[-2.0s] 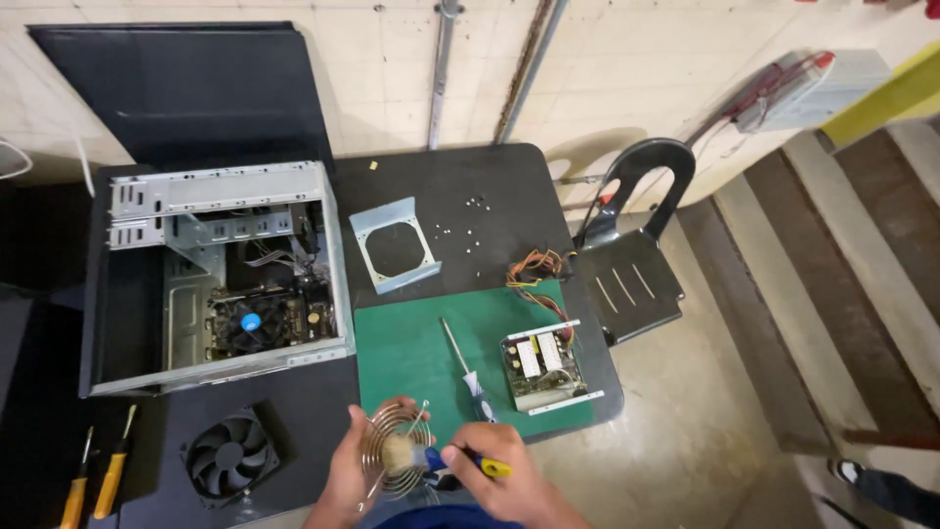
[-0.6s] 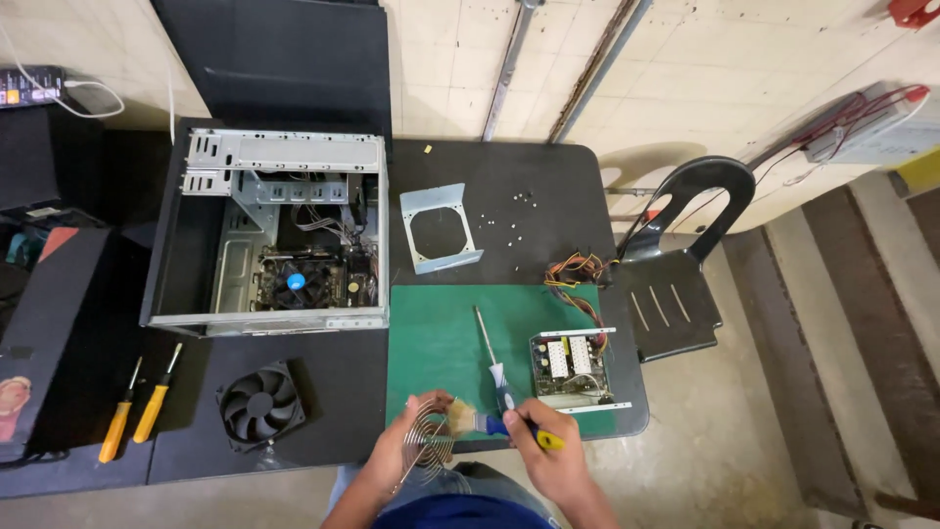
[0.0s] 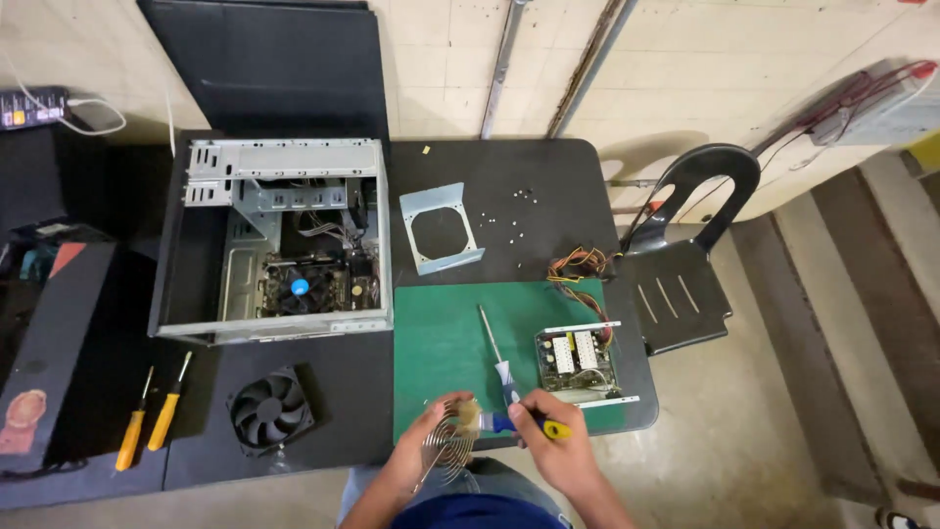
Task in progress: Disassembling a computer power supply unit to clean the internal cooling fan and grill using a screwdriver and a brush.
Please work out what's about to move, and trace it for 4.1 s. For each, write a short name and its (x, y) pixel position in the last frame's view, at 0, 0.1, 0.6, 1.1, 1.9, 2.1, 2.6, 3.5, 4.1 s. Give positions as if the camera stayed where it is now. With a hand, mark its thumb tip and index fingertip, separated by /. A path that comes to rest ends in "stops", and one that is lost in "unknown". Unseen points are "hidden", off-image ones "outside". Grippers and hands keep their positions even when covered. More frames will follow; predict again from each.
round wire fan grill: (449, 441) (456, 442) (472, 421) (500, 411) (492, 415) (482, 421) (471, 433) (442, 413) (431, 415)
blue and yellow paintbrush: (508, 422) (513, 422) (540, 441) (553, 440) (541, 446) (529, 443) (519, 456) (522, 420) (501, 430)
left hand: (442, 404)/(469, 397) (447, 405)/(472, 396) (430, 386)/(471, 370) (217, 226)/(190, 196) (349, 351)/(351, 348) (426, 386)/(447, 393) (418, 396)/(485, 412) (400, 377)/(462, 378) (391, 378)/(453, 383)
right hand: (512, 406)/(520, 429) (524, 402)/(519, 422) (513, 412)/(496, 405) (534, 400)/(538, 414) (519, 407)/(512, 414) (508, 407)/(506, 413) (494, 414)/(485, 418) (524, 385)/(510, 413) (502, 401)/(490, 424)

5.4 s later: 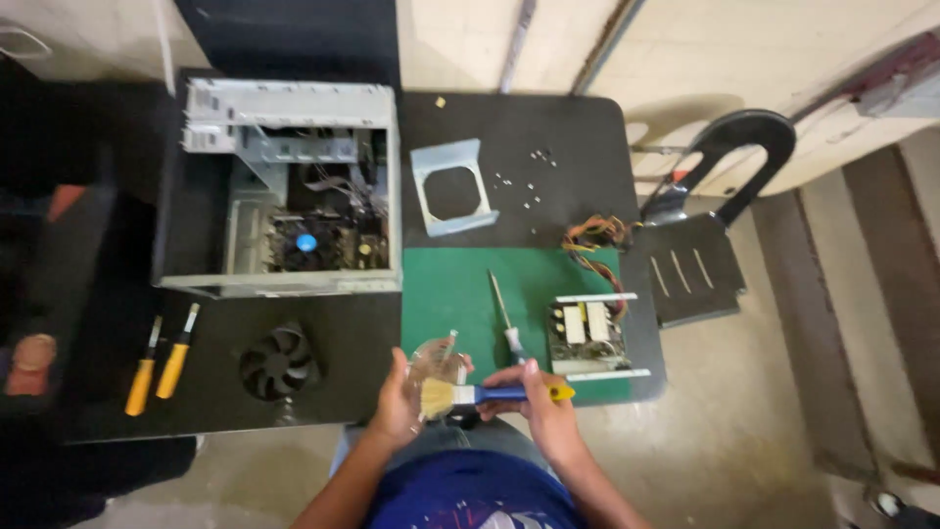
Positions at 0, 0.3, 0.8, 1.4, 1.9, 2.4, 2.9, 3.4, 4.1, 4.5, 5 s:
round wire fan grill: (435, 376) (414, 389) (363, 372) (382, 374) (369, 370) (378, 371) (362, 359) (341, 354) (345, 347) (339, 355) (318, 366)
blue and yellow paintbrush: (493, 394) (459, 400) (412, 363) (444, 346) (422, 367) (399, 392) (404, 378) (409, 364) (398, 364) (400, 373) (458, 320)
left hand: (397, 350)/(450, 344) (367, 361)/(432, 340) (305, 337)/(391, 324) (339, 336)/(410, 329) (318, 332)/(404, 322) (328, 335)/(406, 323) (299, 327)/(380, 308) (278, 324)/(360, 301) (289, 323)/(371, 299) (287, 327)/(356, 306) (253, 339)/(333, 320)
right hand: (530, 362)/(487, 386) (478, 377)/(453, 391) (428, 344)/(406, 355) (459, 328)/(436, 343) (434, 350)/(413, 364) (410, 372)/(385, 389) (416, 359)/(401, 376) (423, 354)/(402, 362) (414, 336)/(394, 359) (399, 354)/(397, 372) (448, 312)/(451, 315)

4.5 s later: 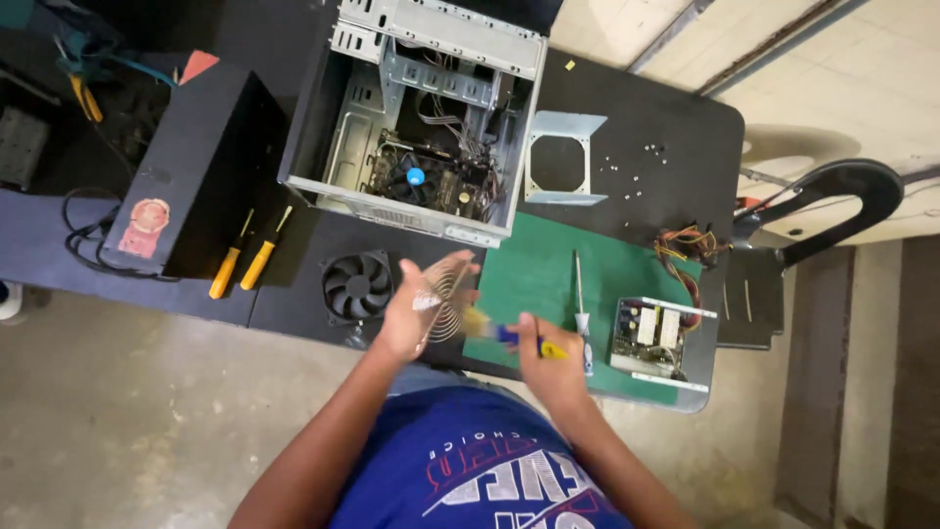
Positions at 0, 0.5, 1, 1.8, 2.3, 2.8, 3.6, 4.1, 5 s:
round wire fan grill: (444, 300) (420, 304) (386, 338) (412, 366) (390, 371) (338, 377) (300, 364) (305, 348) (319, 345)
blue and yellow paintbrush: (511, 335) (542, 292) (535, 310) (534, 385) (550, 378) (484, 319) (466, 285) (450, 308) (439, 291)
left hand: (405, 260)/(465, 256) (370, 263)/(437, 262) (323, 311)/(394, 294) (358, 335)/(419, 322) (338, 336)/(400, 326) (277, 347)/(350, 338) (236, 330)/(317, 322) (245, 314)/(323, 305) (261, 306)/(338, 303)
right hand: (516, 317)/(506, 333) (533, 282)/(536, 286) (524, 306)/(530, 317) (522, 395)/(524, 392) (551, 372)/(550, 381) (480, 320)/(485, 328) (457, 290)/(461, 289) (444, 304)/(443, 308) (432, 294)/(430, 294)

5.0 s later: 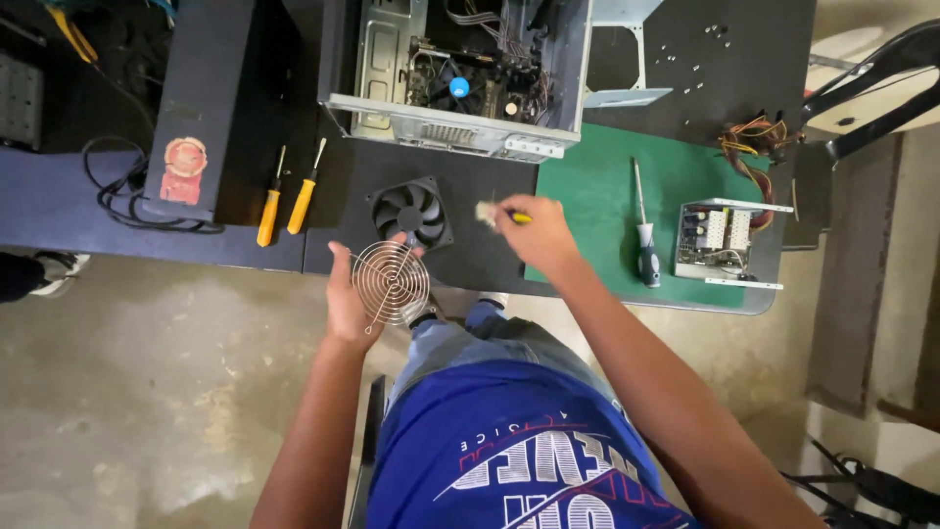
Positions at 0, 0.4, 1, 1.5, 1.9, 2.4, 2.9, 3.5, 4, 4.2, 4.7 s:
round wire fan grill: (391, 282) (372, 285) (438, 320) (453, 345) (506, 339) (559, 317) (594, 281) (597, 310) (623, 285) (612, 286) (585, 315)
blue and yellow paintbrush: (502, 215) (485, 305) (550, 306) (563, 334) (566, 331) (597, 318) (614, 307) (609, 318) (635, 305) (598, 298) (601, 315)
left hand: (328, 247)/(401, 237) (327, 250)/(403, 236) (425, 275)/(479, 284) (425, 292)/(484, 310) (455, 292)/(486, 292) (468, 274)/(518, 268) (467, 251)/(521, 244) (531, 308)/(485, 253) (526, 265)/(541, 247) (531, 261)/(538, 254) (536, 296)/(538, 297)
right hand: (496, 219)/(493, 219) (483, 290)/(481, 302) (576, 292)/(549, 300) (605, 319)/(565, 331) (601, 306)/(566, 325) (631, 298)/(595, 316) (648, 280)/(611, 301) (631, 286)/(608, 306) (670, 281)/(628, 291) (600, 291)/(592, 299) (608, 299)/(598, 308)

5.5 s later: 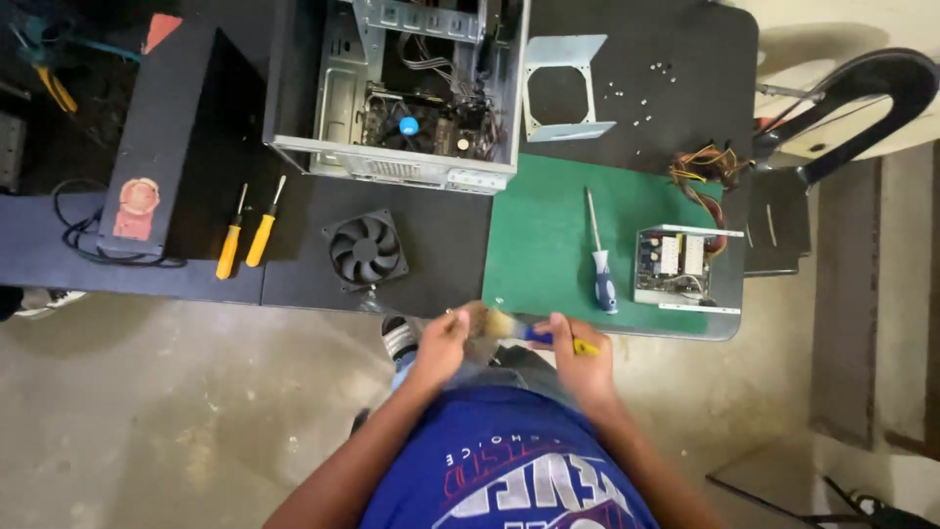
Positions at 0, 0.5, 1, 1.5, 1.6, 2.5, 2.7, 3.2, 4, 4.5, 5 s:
round wire fan grill: (472, 338) (486, 277) (487, 249) (435, 232) stops
blue and yellow paintbrush: (538, 335) (582, 352) (582, 347) (560, 339) (557, 339) (549, 337) (602, 316) (560, 368) (559, 355) (539, 348) (555, 374)
black square cooling fan: (364, 250) (364, 250) (364, 250) (364, 250) (364, 250) (386, 285) (445, 292) (500, 308) (477, 297) (482, 297) (469, 296)
left hand: (467, 307)/(475, 321) (487, 267)/(460, 253) (477, 258)/(452, 234) (372, 242)/(346, 208) (368, 248)/(301, 227) (332, 302)/(396, 238) (382, 293)/(453, 236) (458, 290)/(516, 281) (441, 294)/(495, 240) (440, 297)/(495, 233) (437, 305)/(473, 233)
right hand: (552, 314)/(534, 328) (599, 327)/(581, 342) (599, 321)/(582, 335) (572, 313)/(560, 328) (569, 312)/(555, 328) (576, 308)/(546, 326) (643, 307)/(601, 307) (577, 358)/(544, 368) (570, 336)/(543, 348) (571, 360)/(527, 357) (567, 361)/(542, 372)

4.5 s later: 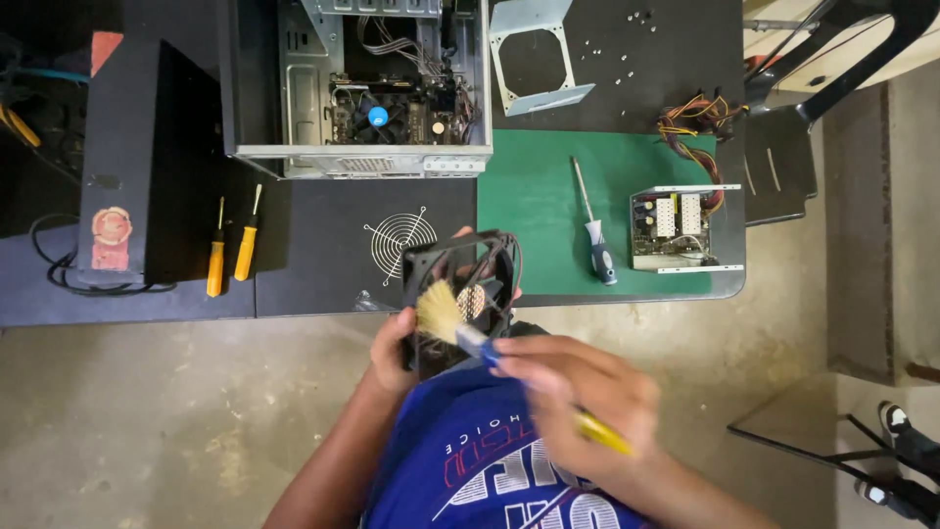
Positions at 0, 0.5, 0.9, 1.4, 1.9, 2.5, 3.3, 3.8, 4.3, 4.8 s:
blue and yellow paintbrush: (508, 363) (531, 386) (540, 392) (530, 367) (543, 370) (529, 365) (551, 327) (535, 345) (544, 279) (565, 306)
black square cooling fan: (463, 301) (449, 302) (453, 311) (462, 300) (474, 291) (456, 282) (457, 265) (455, 266) (461, 263) (465, 282)
left hand: (412, 313)/(467, 235) (410, 322)/(445, 237) (408, 329)/(448, 253) (416, 320)/(473, 277) (438, 314)/(474, 257) (417, 314)/(454, 254) (406, 284)/(459, 233) (390, 270)/(444, 232) (419, 278)/(447, 220) (438, 336)/(474, 224)
right hand: (541, 373)/(499, 371) (539, 373)/(519, 384) (550, 372)/(524, 388) (568, 363)/(525, 365) (546, 351)/(533, 376) (534, 336)/(518, 368) (588, 329)/(543, 339) (551, 359)/(530, 363) (497, 269)/(495, 258) (515, 272)/(506, 274)

